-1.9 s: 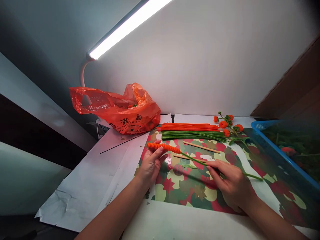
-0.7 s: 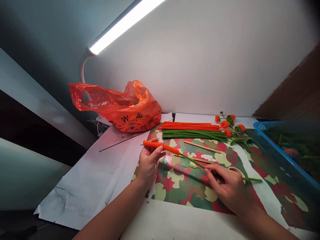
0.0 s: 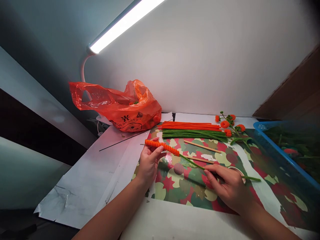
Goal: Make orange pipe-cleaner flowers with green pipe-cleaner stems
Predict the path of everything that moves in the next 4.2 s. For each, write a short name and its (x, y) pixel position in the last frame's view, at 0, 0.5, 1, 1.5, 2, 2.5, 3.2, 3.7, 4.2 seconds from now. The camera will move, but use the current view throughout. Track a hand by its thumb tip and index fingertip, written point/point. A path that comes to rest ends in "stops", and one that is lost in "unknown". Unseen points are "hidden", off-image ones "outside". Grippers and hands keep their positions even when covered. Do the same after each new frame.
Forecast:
coiled orange pipe cleaner: (162, 145) (172, 154) (179, 159) (181, 161) (174, 154) (182, 162) (177, 157) (173, 154) (182, 185)
green pipe-cleaner stem: (218, 173) (215, 175) (212, 173) (212, 171) (206, 162) (201, 170) (196, 167) (192, 161) (199, 183)
left hand: (163, 146)/(157, 140) (173, 154)/(167, 145) (177, 157)/(175, 153) (179, 160)/(177, 154) (173, 152)/(169, 148) (182, 160)/(178, 156) (177, 155)/(174, 152) (169, 148)/(165, 144) (184, 164)/(185, 162)
right hand: (208, 171)/(204, 172) (207, 171)/(203, 173) (207, 170)/(202, 173) (210, 170)/(204, 171) (210, 167)/(206, 166) (205, 172)/(200, 175) (206, 172)/(201, 177) (206, 168)/(203, 163) (210, 164)/(206, 166)

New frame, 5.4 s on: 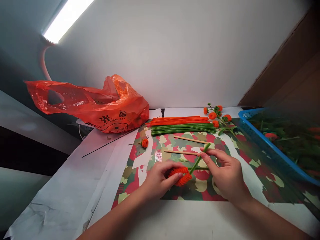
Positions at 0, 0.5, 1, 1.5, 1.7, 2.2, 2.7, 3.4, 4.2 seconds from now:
coiled orange pipe cleaner: (181, 175) (175, 170) (175, 164) (179, 165) (179, 166) (181, 164) (180, 166) (179, 165) (176, 165)
green pipe-cleaner stem: (193, 169) (192, 174) (190, 171) (191, 161) (191, 160) (192, 160) (192, 165) (190, 170) (190, 167)
left hand: (183, 173)/(186, 170) (178, 167)/(181, 163) (177, 164)/(175, 154) (177, 168)/(180, 163) (178, 168)/(180, 164) (177, 166)/(179, 163) (180, 168)/(180, 161) (176, 162)/(174, 160) (171, 160)/(170, 165)
right hand: (201, 154)/(201, 156) (199, 162)/(188, 161) (192, 162)/(190, 158) (199, 161)/(188, 161) (195, 162)/(187, 164) (200, 159)/(192, 162) (191, 161)/(189, 165) (190, 160)/(196, 156) (189, 165)/(192, 169)

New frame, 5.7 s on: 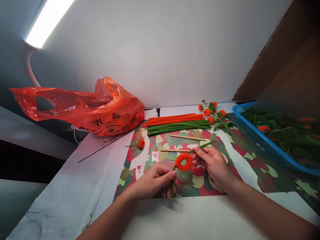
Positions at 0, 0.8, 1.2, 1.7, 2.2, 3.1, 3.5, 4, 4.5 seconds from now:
coiled orange pipe cleaner: (183, 162) (181, 179) (176, 175) (177, 175) (174, 172) (183, 167) (179, 166) (185, 169) (187, 175)
green pipe-cleaner stem: (193, 152) (184, 164) (181, 163) (184, 162) (187, 162) (192, 155) (190, 157) (193, 159) (194, 157)
left hand: (178, 171)/(178, 189) (185, 173)/(187, 182) (182, 168)/(179, 183) (182, 168)/(180, 181) (179, 165)/(176, 180) (178, 174)/(175, 165) (181, 172)/(176, 174) (182, 178)/(175, 184) (182, 193)/(172, 193)
right hand: (194, 147)/(193, 156) (185, 156)/(185, 167) (191, 148)/(192, 157) (185, 163)/(182, 158) (184, 161)/(180, 165) (192, 149)/(190, 156) (189, 157)/(189, 159) (189, 156)/(184, 164) (190, 155)/(186, 161)

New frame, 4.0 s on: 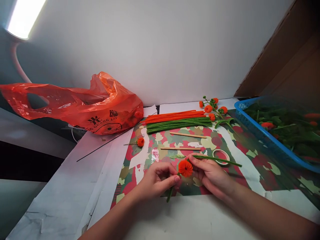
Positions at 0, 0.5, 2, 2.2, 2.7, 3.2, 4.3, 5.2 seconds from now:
coiled orange pipe cleaner: (186, 168) (187, 173) (184, 168) (182, 168) (186, 173) (184, 171) (179, 172) (178, 178)
green pipe-cleaner stem: (194, 157) (195, 155) (195, 158) (196, 160) (200, 162) (200, 163) (212, 187) (201, 211)
left hand: (182, 177)/(176, 183) (183, 192)/(172, 192) (184, 175)/(182, 182) (183, 175)/(182, 181) (180, 177)/(177, 180) (180, 170)/(175, 171) (184, 179)/(178, 167) (178, 170)/(178, 167)
right hand: (190, 155)/(184, 162) (190, 154)/(187, 159) (190, 157)/(187, 161) (190, 160)/(187, 165) (193, 164)/(193, 165) (192, 168)/(191, 169) (185, 177)/(180, 164) (188, 172)/(184, 175)

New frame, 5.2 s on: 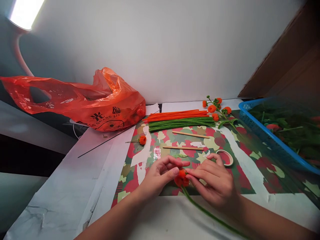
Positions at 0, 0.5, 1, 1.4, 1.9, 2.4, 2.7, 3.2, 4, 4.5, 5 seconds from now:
coiled orange pipe cleaner: (182, 178) (179, 173) (180, 172) (178, 165) (176, 163) (179, 165) (177, 165) (180, 168) (181, 168) (182, 165) (183, 177)
green pipe-cleaner stem: (205, 211) (198, 211) (192, 209) (188, 211) (188, 211) (197, 199) (193, 204) (223, 199) (209, 203) (221, 177) (223, 179)
left hand: (182, 170)/(181, 166) (186, 171)/(188, 180) (180, 168)/(187, 166) (182, 166)/(184, 173) (180, 163)/(182, 171) (179, 164)/(187, 160) (181, 165)/(186, 157) (188, 171)/(189, 157) (186, 172)/(188, 158) (184, 171)/(188, 158) (185, 170)/(191, 179)
right hand: (192, 172)/(187, 175) (190, 174)/(184, 175) (183, 180)/(185, 171) (189, 171)/(186, 173) (183, 178)/(177, 181) (192, 168)/(185, 169) (183, 182)/(180, 167) (189, 169)/(185, 170) (188, 173)/(192, 184) (186, 165)/(192, 184) (191, 176)/(182, 174)

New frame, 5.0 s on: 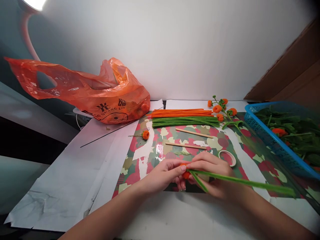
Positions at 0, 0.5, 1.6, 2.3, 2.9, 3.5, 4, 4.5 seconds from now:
coiled orange pipe cleaner: (186, 173) (186, 194) (184, 177) (194, 163) (189, 178) (188, 176) (187, 171) (191, 187)
green pipe-cleaner stem: (227, 179) (229, 210) (221, 178) (217, 156) (207, 161) (208, 162) (218, 161) (204, 162)
left hand: (189, 167)/(194, 176) (194, 182)/(185, 198) (185, 161)/(180, 165) (192, 177)/(186, 153) (195, 193)/(195, 171) (193, 185)/(192, 172) (195, 185)/(191, 167) (194, 203)/(200, 180)
right hand: (194, 173)/(185, 170) (195, 196)/(193, 198) (187, 176)/(192, 180) (197, 158)/(202, 162) (190, 173)/(194, 173) (190, 173)/(195, 173) (192, 165)/(197, 167) (191, 177)/(195, 177)

